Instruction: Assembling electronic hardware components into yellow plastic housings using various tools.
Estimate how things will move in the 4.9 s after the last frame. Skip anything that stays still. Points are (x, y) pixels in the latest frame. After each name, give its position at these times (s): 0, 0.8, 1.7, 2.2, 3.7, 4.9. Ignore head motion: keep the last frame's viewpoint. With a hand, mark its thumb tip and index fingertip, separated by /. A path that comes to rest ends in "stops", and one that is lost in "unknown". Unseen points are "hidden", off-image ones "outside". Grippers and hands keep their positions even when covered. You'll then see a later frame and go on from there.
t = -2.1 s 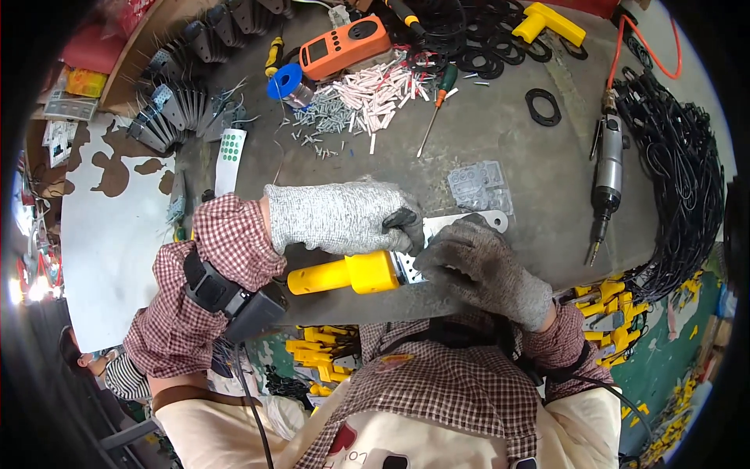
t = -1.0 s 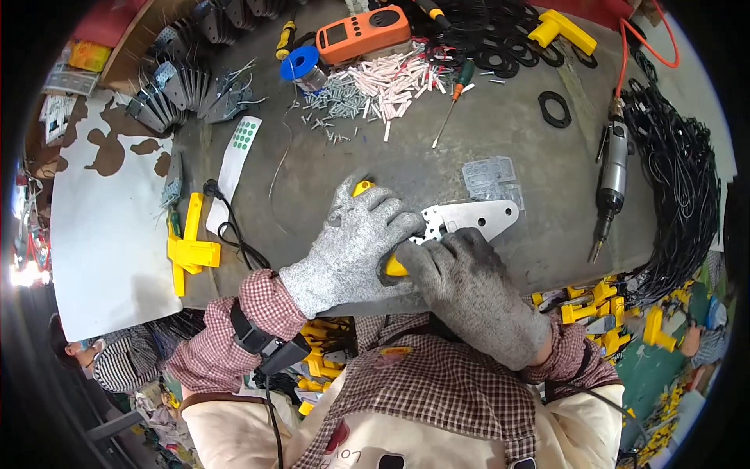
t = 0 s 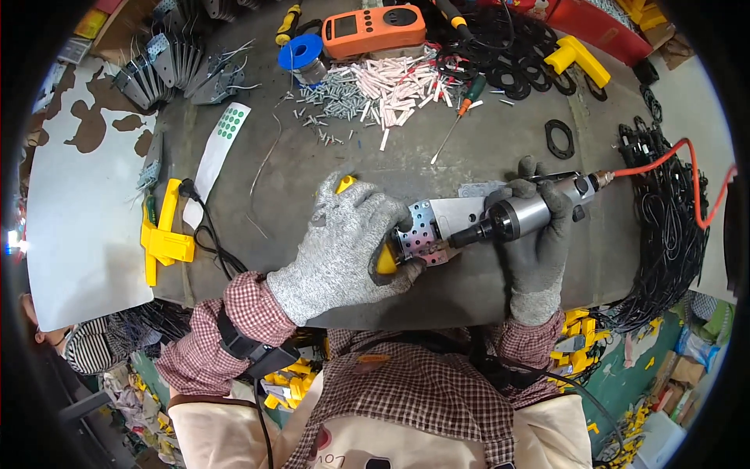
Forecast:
yellow-handled heating tool with metal plate and cord: (389, 252) (390, 257) (388, 256) (363, 254) (388, 281) (389, 282)
silver pneumatic screwdriver: (530, 213) (522, 222) (516, 192) (579, 204) (538, 238) (534, 254)
left hand: (401, 268)/(397, 224) (413, 273)/(400, 227) (419, 267)/(418, 200) (346, 304)/(323, 248) (349, 308)/(343, 262) (345, 304)/(342, 261)
right hand: (548, 191)/(539, 164) (550, 206)/(534, 168) (550, 174)/(515, 146) (617, 211)/(604, 143) (561, 235)/(549, 198) (562, 236)/(550, 213)

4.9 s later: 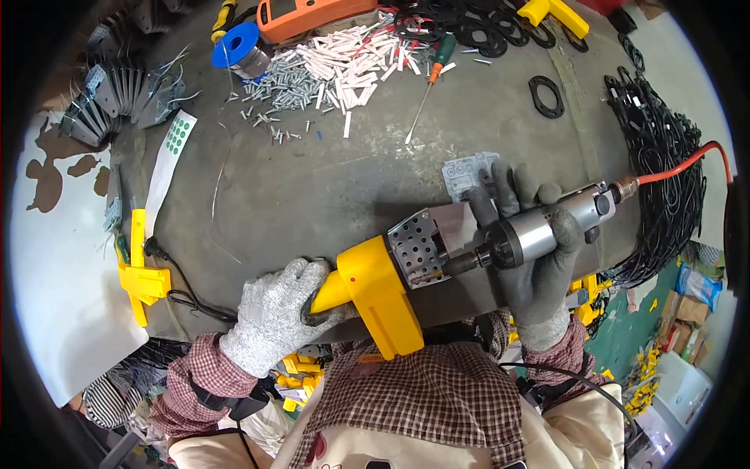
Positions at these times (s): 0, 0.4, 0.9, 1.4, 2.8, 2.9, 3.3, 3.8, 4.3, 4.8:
yellow-handled heating tool with metal plate and cord: (377, 279) (451, 303) (427, 297) (285, 243) (285, 243) (285, 243) (285, 243) (282, 239) (291, 228) (233, 344)
silver pneumatic screwdriver: (534, 233) (605, 169) (615, 169) stops
white sheet of green stickers: (164, 170) (164, 170) (164, 170) (170, 154) (157, 213) (159, 214) (195, 215) (173, 224) stops
left hand: (335, 313)/(322, 268) (402, 313)/(420, 277) (355, 270)/(368, 240) (185, 155)/(166, 148) (166, 228)/(153, 203) (169, 232)/(153, 209) (174, 209)/(170, 192) (326, 342)/(275, 293) (327, 337)/(272, 289) (289, 296)/(263, 250)
right hand: (564, 210)/(548, 184) (624, 156)/(639, 121) (112, 227)/(109, 210) outside (163, 227)/(129, 201) (165, 226)/(131, 204) (180, 190)/(180, 166) (284, 189)/(257, 175) outside (507, 212)/(477, 160)

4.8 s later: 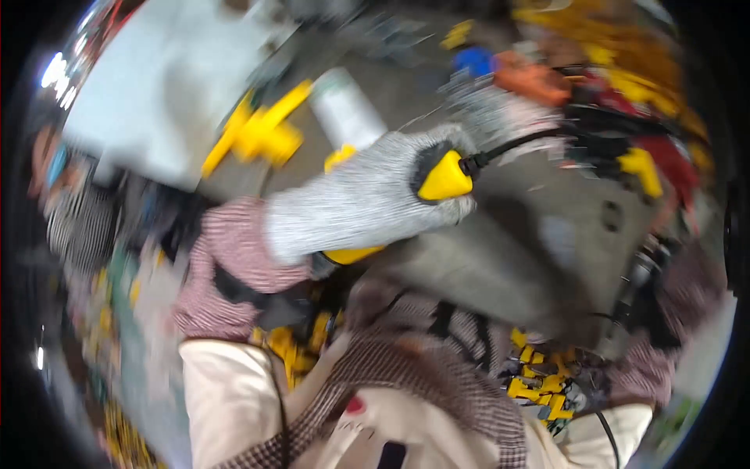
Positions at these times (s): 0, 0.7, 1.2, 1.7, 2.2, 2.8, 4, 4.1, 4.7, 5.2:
perforated metal heating plate with wires: (275, 67) (275, 67) (321, 46) (510, 243) (541, 236) (510, 230) (522, 237) (522, 237) (535, 237) (518, 230)
black oval gasket ring: (611, 216) (611, 216) (611, 216) (614, 209) (457, 222) (476, 231) (484, 233) stops
yellow plastic housing half: (231, 132) (231, 132) (231, 132) (231, 132) (231, 132) (231, 132) (244, 133) (247, 131) (439, 203) (462, 231)
left hand: (446, 211)/(445, 174) (277, 210)/(283, 214) (315, 51)/(325, 48) (474, 272)/(498, 204) (426, 249)/(438, 191) (475, 265)/(489, 201) (255, 161)/(243, 107) (255, 160)/(241, 106) (407, 256)/(438, 159) (441, 282)/(497, 219)
right hand: (573, 254)/(570, 216) (521, 253)/(518, 244) (534, 226)/(557, 195) (604, 218)/(611, 210) (469, 250)/(467, 218) (509, 258)/(521, 208) (531, 274)/(547, 226) (529, 273)/(546, 225) (590, 177)/(597, 172) (528, 236)/(530, 226)

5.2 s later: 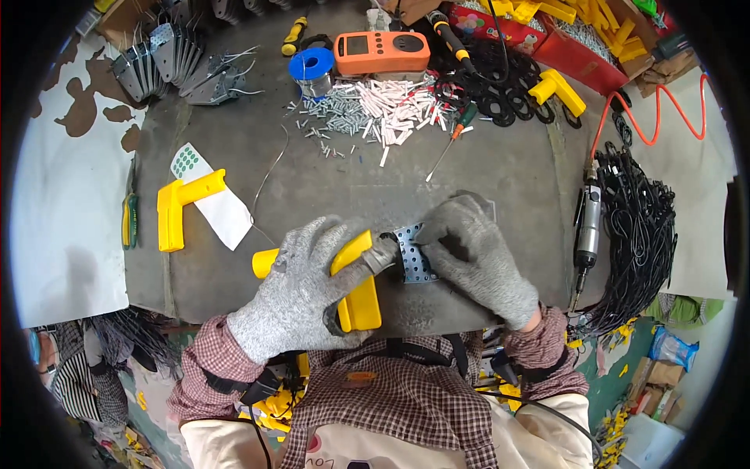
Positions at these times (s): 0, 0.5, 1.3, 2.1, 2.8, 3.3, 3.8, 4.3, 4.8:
perforated metal heating plate with wires: (416, 252) (411, 256) (418, 253) (439, 248) (420, 239) (425, 243) (428, 237) (435, 246) (430, 249)
yellow plastic housing half: (352, 279) (358, 285) (361, 295) (359, 305) (370, 302) (374, 304) (370, 303) (332, 322) (177, 321)
left hand: (358, 329)/(388, 247) (361, 336)/(399, 269) (366, 338)/(395, 262) (392, 333)/(411, 257) (374, 339)/(393, 250) (371, 337)/(389, 249) (391, 330)/(412, 260) (398, 328)/(408, 249) (233, 375)/(157, 266)
right hand: (434, 247)/(432, 236) (407, 259)/(403, 242) (401, 257)/(393, 235) (499, 124)/(501, 117) (411, 281)/(403, 271) (410, 288)/(407, 278) (411, 282)/(412, 272) (455, 251)/(452, 232) (201, 197)/(202, 175)

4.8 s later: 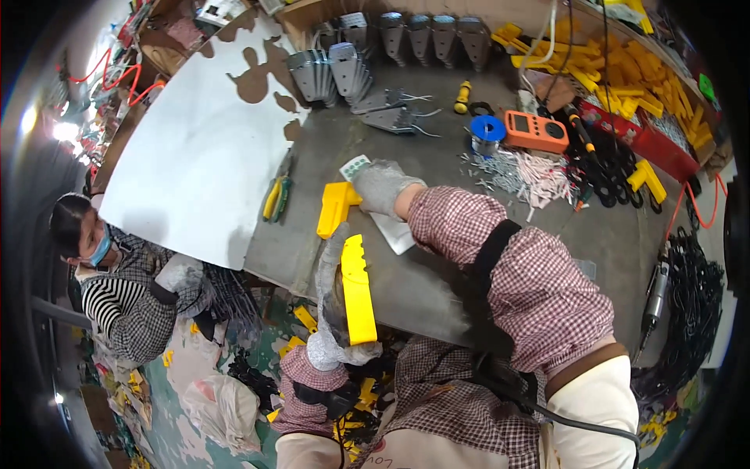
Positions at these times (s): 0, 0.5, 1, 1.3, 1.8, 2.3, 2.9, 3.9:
yellow plastic housing half: (356, 287) (357, 238) (409, 237) (416, 240) (411, 236) (277, 188) (278, 204) (288, 197)
yellow plastic housing half: (339, 202) (409, 180) (438, 214) (438, 217) (430, 215) (410, 166) (417, 162) (417, 162)
left hand: (388, 345)/(338, 241) (304, 254)/(350, 201) (381, 252)/(398, 188) (394, 256)/(397, 196) (376, 229)/(409, 197) (296, 198)/(276, 169) (298, 204)/(274, 174) (518, 297)/(502, 199)
right hand: (361, 206)/(364, 189) (457, 206)/(476, 180) (467, 241)/(466, 217) (463, 247)/(462, 221) (455, 252)/(463, 231) (445, 178)/(447, 166) (610, 142)/(611, 142) (664, 217)/(657, 188)

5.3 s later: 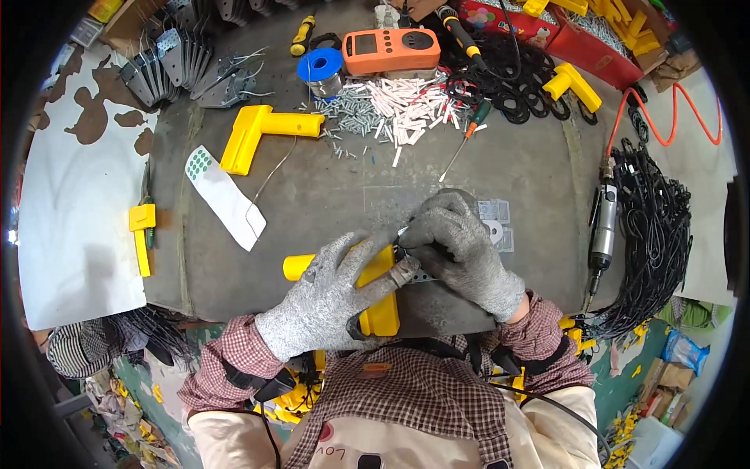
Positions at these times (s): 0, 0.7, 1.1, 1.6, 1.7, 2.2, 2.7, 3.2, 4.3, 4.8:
silver pneumatic screwdriver: (604, 227) (604, 227) (604, 227) (604, 227) (604, 227) (604, 227) (611, 217) (522, 207) (514, 216) (520, 233)
perforated metal heating plate with wires: (428, 250) (431, 236) (425, 238) (425, 240) (423, 241) (424, 241) (446, 245) (439, 250) (433, 247) (435, 245)
yellow plastic housing half: (371, 285) (376, 287) (368, 289) (370, 299) (371, 301) (379, 298) (382, 289) (378, 290) (381, 295) (385, 295)
left hand: (375, 334)/(408, 268) (384, 330)/(403, 252) (374, 341)/(406, 252) (373, 351)/(398, 261) (377, 350)/(400, 261) (387, 344)/(401, 259) (392, 335)/(421, 276) (384, 333)/(418, 276) (390, 338)/(416, 273) (394, 335)/(403, 257)
right hand: (416, 257)/(410, 241) (427, 280)/(416, 257) (421, 277)/(421, 262) (423, 280)/(422, 264) (423, 280)/(422, 264) (422, 279)/(421, 262) (599, 226)/(630, 209) (547, 187)/(542, 164) (541, 196)/(535, 173) (538, 212)/(533, 185)

